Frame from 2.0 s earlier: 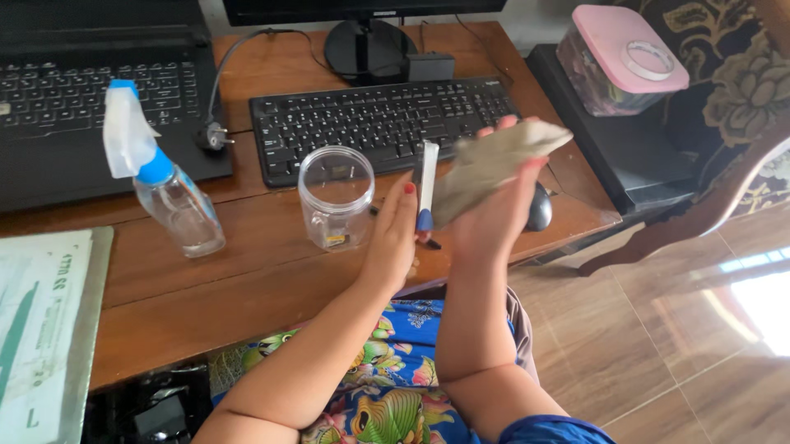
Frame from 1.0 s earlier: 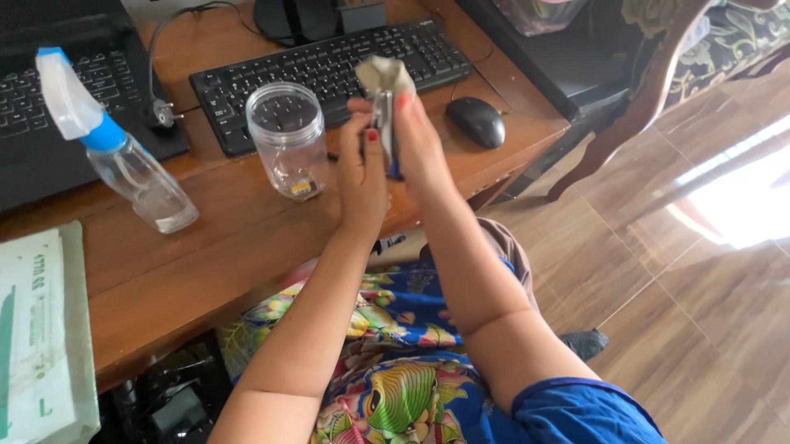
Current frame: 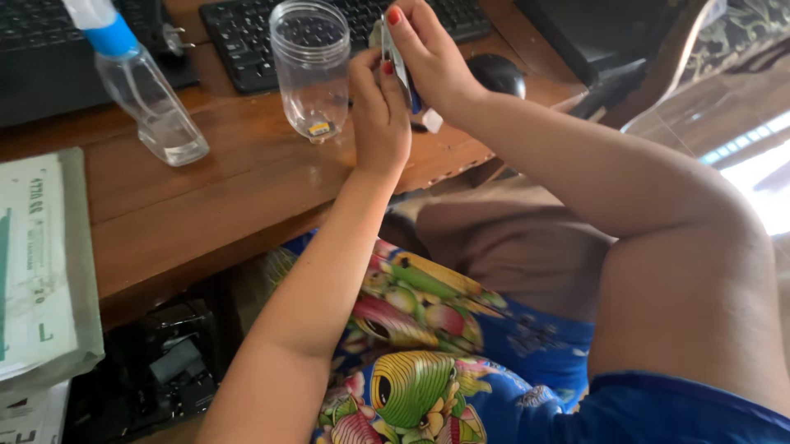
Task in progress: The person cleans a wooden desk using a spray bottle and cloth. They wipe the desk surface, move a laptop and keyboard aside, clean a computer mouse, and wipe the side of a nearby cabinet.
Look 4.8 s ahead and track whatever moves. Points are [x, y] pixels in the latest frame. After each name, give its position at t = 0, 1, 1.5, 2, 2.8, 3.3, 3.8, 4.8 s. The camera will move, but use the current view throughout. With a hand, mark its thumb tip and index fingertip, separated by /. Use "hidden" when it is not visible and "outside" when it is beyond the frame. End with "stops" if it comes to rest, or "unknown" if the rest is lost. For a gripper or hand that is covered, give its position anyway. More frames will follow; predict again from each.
beige cleaning cloth: [380, 37] [593, 54] [410, 38] [459, 81] [483, 47] outside outside outside
white and blue stapler: [400, 68] [410, 105] [428, 113] [446, 122] [442, 70] stops
clear plastic jar: [311, 69] [311, 69] [311, 69] [311, 69] [311, 69] [366, 33] [404, 49] [441, 45]
small yellow eraser: [320, 128] [320, 128] [320, 128] [320, 128] [320, 128] [370, 117] [428, 103] [486, 24]
left hand: [388, 67]/[387, 49] [423, 87]/[420, 82] [412, 91]/[405, 71] [433, 89]/[445, 88] [407, 101]/[366, 62] [410, 26]/outside outside [369, 44]/[401, 34]
right hand: [396, 16]/[387, 24] [625, 42]/[595, 23] [427, 66]/[420, 48] [413, 30]/[421, 54] [478, 59]/[484, 43] [443, 28]/outside outside [521, 7]/outside

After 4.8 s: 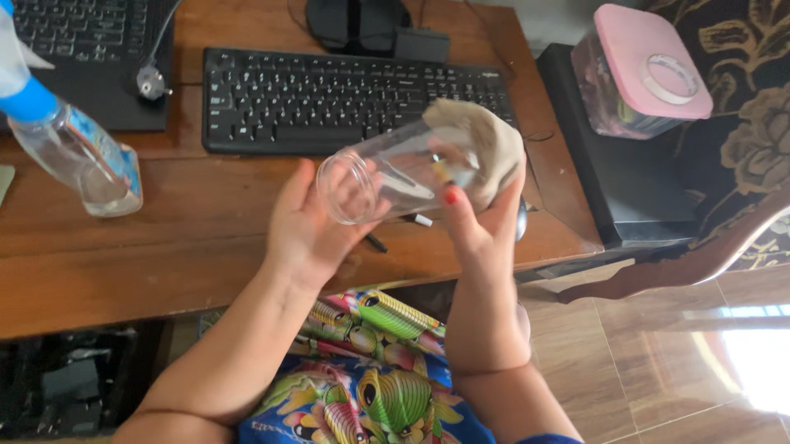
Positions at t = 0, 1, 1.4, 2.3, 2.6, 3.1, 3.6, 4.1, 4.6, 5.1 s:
beige cleaning cloth: [484, 142] [467, 118] [379, 178] [336, 165] [328, 169] [624, 196] [622, 197] [621, 212] [585, 225] [551, 181]
clear plastic jar: [393, 173] [411, 193] [340, 143] [345, 153] [339, 153] [336, 152] [374, 201] [327, 213] [420, 191] [396, 239]
small yellow eraser: [441, 170] [317, 182] [277, 186] stops
left hand: [300, 160]/[349, 152] [369, 186]/[358, 127] [333, 135]/[294, 83] [371, 182]/[282, 109] [349, 176]/[271, 103] [282, 164]/[271, 116] [330, 173]/[341, 154] [294, 169]/[318, 177] [371, 147]/[399, 175] [340, 210]/[388, 224]
right hand: [448, 192]/[488, 127] [481, 142]/[475, 98] [376, 223]/[382, 199] [360, 216]/[342, 179] [366, 213]/[358, 162] [690, 173]/[682, 157] [650, 207]/[653, 188] [596, 218]/[590, 200] [617, 233]/[617, 209] [404, 168]/[426, 83]

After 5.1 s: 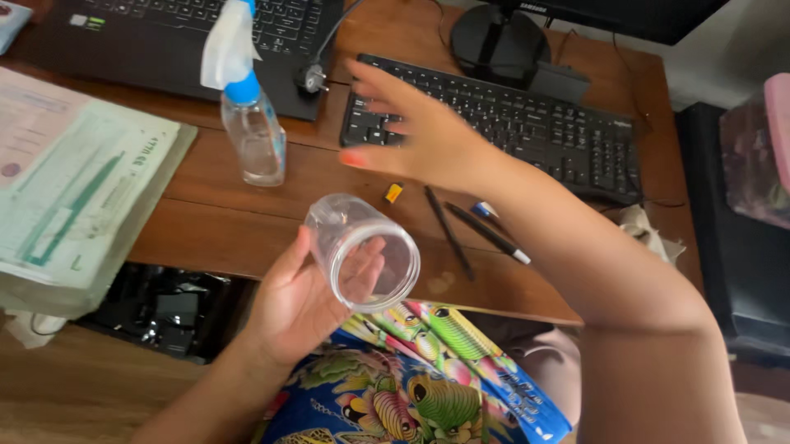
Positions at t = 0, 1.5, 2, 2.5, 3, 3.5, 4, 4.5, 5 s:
beige cleaning cloth: [647, 232] [647, 232] [647, 232] [647, 232] [647, 232] [647, 232] [647, 232] [481, 169] [560, 155]
clear plastic jar: [360, 252] hidden hidden [219, 242] stops
clear spray bottle with blue collar: [249, 105] [687, 211] [664, 258] [582, 300] [578, 273] [538, 274] [488, 257] [424, 243] [419, 238]
black computer mouse: [468, 181] [468, 181] [468, 181] [468, 181] [460, 160] [389, 168] stops
left hand: [296, 230]/[352, 232] [189, 253]/[215, 253] [215, 254]/[238, 254] [365, 325]/[384, 307] [504, 213]/[508, 193] [447, 216]/[442, 202] [496, 304]/[463, 191] [425, 252]/[405, 182] [420, 248]/[394, 174]
right hand: [353, 171]/[358, 69] [719, 134]/[676, 173] [726, 205]/[671, 212] [647, 274]/[595, 250] [654, 251]/[597, 224] [575, 254]/[529, 239] [553, 301]/[480, 220] [471, 205]/[452, 191] [553, 190]/[538, 178]

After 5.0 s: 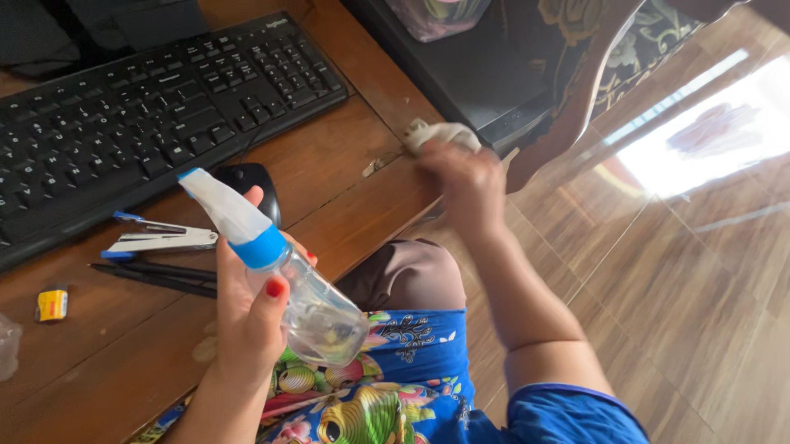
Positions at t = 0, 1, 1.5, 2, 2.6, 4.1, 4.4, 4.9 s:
beige cleaning cloth: [441, 136] [380, 103] [545, 27] [481, 121] [427, 147] [433, 59] [433, 59] [326, 13]
clear spray bottle with blue collar: [278, 269] [295, 287] [298, 287] [289, 289] [283, 277] stops
plastic container with pink lid: [438, 16] [438, 16] [438, 16] [438, 16] [438, 16] outside outside outside
left hand: [279, 280]/[252, 196] [309, 296]/[270, 209] [313, 295]/[275, 209] [309, 302]/[268, 208] [298, 290]/[263, 205] [289, 307]/[259, 210] [287, 306]/[262, 209] [294, 305]/[263, 207]
right hand: [441, 173]/[424, 164] [413, 108]/[392, 94] [540, 65]/[551, 44] [506, 133]/[502, 113] [458, 157]/[455, 145] [473, 14]/outside [441, 63]/[440, 13] [335, 24]/outside

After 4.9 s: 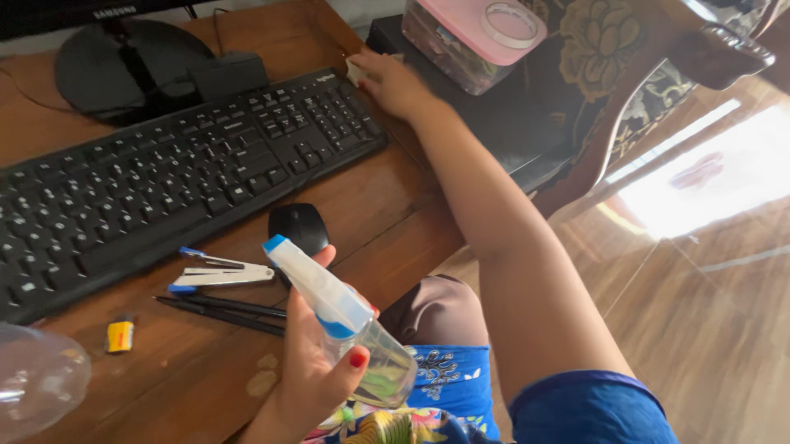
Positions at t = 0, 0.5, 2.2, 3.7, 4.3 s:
beige cleaning cloth: [362, 68] [463, 194] [513, 111] [476, 214] [494, 193]
clear spray bottle with blue collar: [348, 327] [350, 332] [470, 35] [480, 102] [480, 102]
left hand: [367, 353]/[323, 255] [367, 356]/[325, 260] [507, 32]/[482, 5] [529, 180]/[545, 136] [506, 181]/[523, 131]
right hand: [370, 77]/[358, 55] [468, 217]/[442, 191] [497, 125]/[483, 116] [481, 222]/[482, 209] [490, 208]/[493, 194]

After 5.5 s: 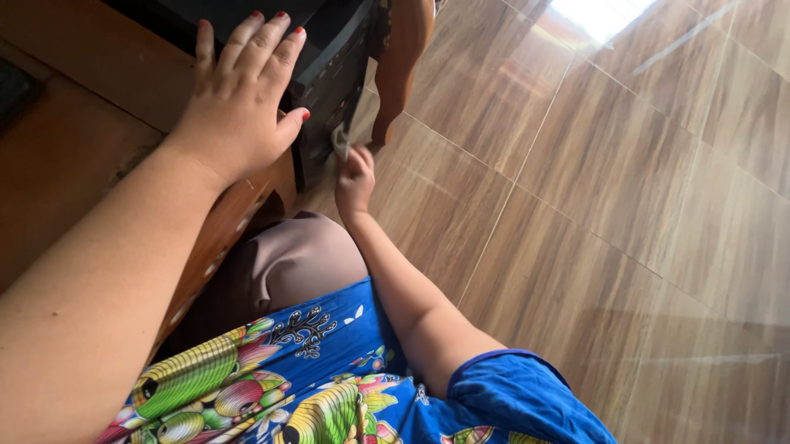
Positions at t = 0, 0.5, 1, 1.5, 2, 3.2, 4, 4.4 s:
beige cleaning cloth: [341, 142] [364, 120] [326, 181] [326, 109] [319, 142] [303, 81] [362, 97] [338, 158]
left hand: [306, 115]/[296, 32] [310, 114]/[302, 32] [307, 116]/[296, 35] [306, 117]/[291, 41] [284, 105]/[283, 47] [264, 70]/[266, 65] [269, 65]/[267, 62] [262, 67]/[264, 59]
right hand: [346, 157]/[346, 150] [355, 137]/[354, 135] [327, 174]/[324, 171] [321, 137]/[329, 108] [327, 152]/[326, 149] [306, 110]/[298, 98] [370, 98]/[371, 96] [336, 165]/[337, 162]

